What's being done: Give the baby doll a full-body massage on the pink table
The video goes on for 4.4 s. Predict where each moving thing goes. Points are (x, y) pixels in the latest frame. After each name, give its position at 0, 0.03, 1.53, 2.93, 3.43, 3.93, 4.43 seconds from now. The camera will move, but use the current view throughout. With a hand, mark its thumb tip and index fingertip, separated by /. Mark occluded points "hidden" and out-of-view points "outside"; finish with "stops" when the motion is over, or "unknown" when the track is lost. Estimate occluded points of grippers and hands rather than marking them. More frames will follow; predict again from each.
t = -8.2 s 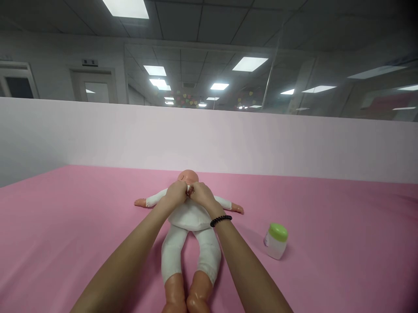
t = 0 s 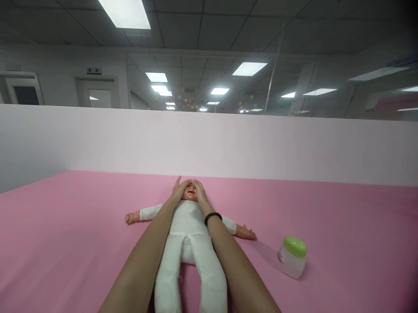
left hand: (189, 180)/(182, 176) (190, 181)/(185, 177) (189, 186)/(185, 181) (185, 184)/(185, 181) (186, 185)/(185, 181) (187, 185)/(185, 181) (190, 199)/(182, 179)

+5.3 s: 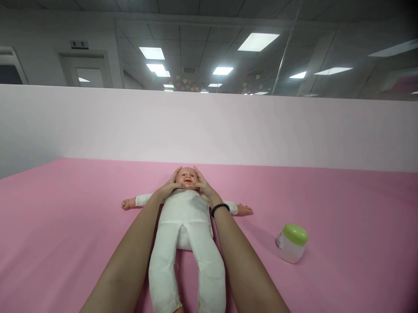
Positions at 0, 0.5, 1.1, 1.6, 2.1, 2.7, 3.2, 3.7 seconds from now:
left hand: (187, 186)/(181, 167) (187, 185)/(181, 167) (188, 186)/(181, 167) (188, 186)/(182, 167) (188, 185)/(181, 167) (183, 178)/(179, 168) (174, 187)/(177, 181) (214, 177)/(216, 175)

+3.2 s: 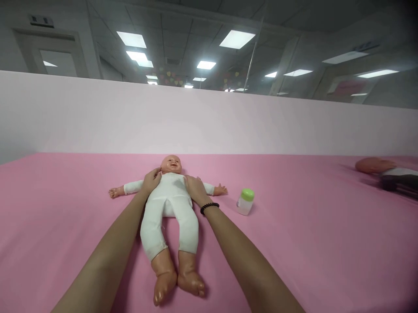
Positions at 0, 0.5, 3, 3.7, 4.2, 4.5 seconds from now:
small clear bottle with green lid: (246, 202) (243, 202) (238, 206) stops
left hand: (160, 173)/(162, 168) (190, 160)/(193, 158) (168, 189)/(171, 181) (166, 189)/(170, 185) (166, 189)/(171, 181) (163, 187)/(165, 190)
right hand: (185, 177)/(184, 182) (240, 187)/(241, 186) (170, 189)/(170, 179) (169, 189)/(176, 178) (171, 189)/(172, 179) (173, 188)/(177, 189)

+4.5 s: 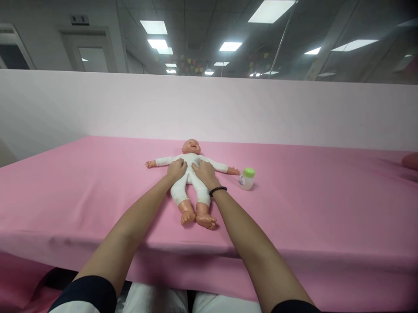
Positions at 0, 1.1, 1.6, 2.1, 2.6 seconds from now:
right hand: (194, 163)/(197, 166) (192, 163)/(197, 161) (191, 165)/(190, 158) (192, 164)/(189, 161) (204, 163)/(207, 159)

